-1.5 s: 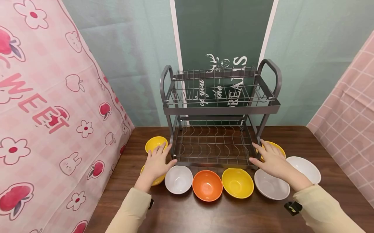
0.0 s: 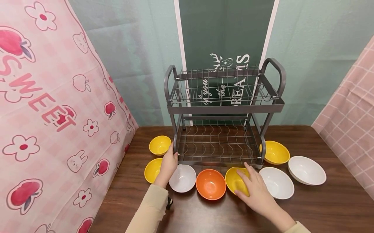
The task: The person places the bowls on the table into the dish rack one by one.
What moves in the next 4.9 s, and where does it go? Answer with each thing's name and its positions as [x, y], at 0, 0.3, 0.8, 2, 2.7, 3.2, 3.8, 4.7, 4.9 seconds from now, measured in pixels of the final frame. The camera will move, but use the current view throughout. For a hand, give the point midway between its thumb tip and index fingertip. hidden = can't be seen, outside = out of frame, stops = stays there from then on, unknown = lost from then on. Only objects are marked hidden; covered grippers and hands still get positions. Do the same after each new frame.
yellow bowl: [238, 181] [238, 181] [241, 181] [244, 182] [239, 173] [230, 166] [223, 165] [213, 161] [211, 160]
left hand: [178, 148] [179, 148] [179, 150] [180, 152] [185, 151] [203, 157] [211, 161] [202, 160] [201, 159]
right hand: [241, 184] [240, 191] [243, 200] [246, 202] [241, 193] [233, 187] [226, 184] [218, 176] [217, 170]

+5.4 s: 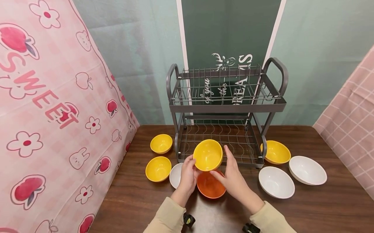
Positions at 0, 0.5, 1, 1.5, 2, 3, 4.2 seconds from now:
yellow bowl: [208, 155] [205, 156] [202, 154] [203, 149] [209, 138] [214, 128] [210, 123]
right hand: [222, 161] [214, 160] [209, 156] [210, 150] [215, 139] [219, 130] [213, 124]

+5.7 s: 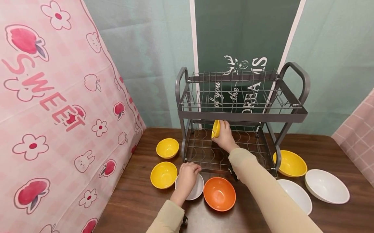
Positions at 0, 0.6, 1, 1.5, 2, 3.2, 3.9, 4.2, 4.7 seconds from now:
right hand: [220, 130] [222, 130] [223, 131] [221, 138] [223, 167] [220, 216] [222, 216] [221, 217] [219, 215]

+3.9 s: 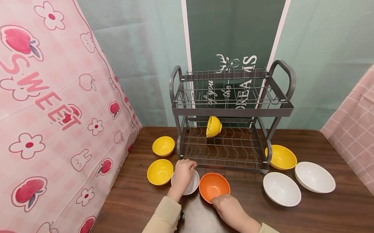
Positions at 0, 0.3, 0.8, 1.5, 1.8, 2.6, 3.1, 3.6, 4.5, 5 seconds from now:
orange bowl: [214, 188] [214, 188] [214, 185] [212, 183] [210, 182] [207, 177] [208, 176] [210, 174] [212, 164] [216, 155]
left hand: [200, 167] [201, 168] [201, 169] [203, 178] [202, 178] [200, 177] [202, 176] [205, 175] [208, 166] [206, 161]
right hand: [217, 208] [216, 210] [214, 207] [211, 204] [210, 203] [218, 185] [217, 185] [216, 182] [219, 169] [223, 160]

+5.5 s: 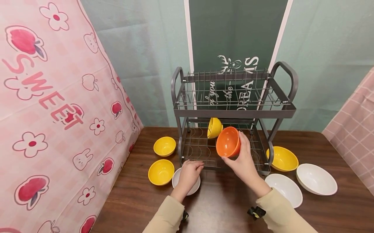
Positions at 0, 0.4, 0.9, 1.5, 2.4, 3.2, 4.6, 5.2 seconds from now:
orange bowl: [228, 142] [233, 136] [232, 130] [227, 130] [224, 130] stops
right hand: [235, 146] [239, 138] [238, 131] [233, 131] [228, 130] [225, 128] stops

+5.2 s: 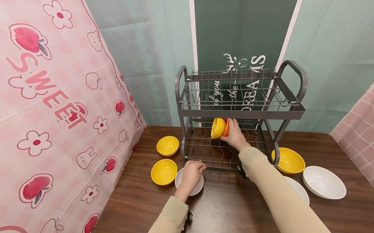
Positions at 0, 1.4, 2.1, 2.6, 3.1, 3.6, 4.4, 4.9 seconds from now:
left hand: [210, 168] [210, 168] [210, 168] [211, 168] [207, 177] [204, 188] [202, 197] [205, 199]
right hand: [229, 128] [234, 132] [228, 156] [227, 164] [227, 164] [228, 167] [228, 168] unknown

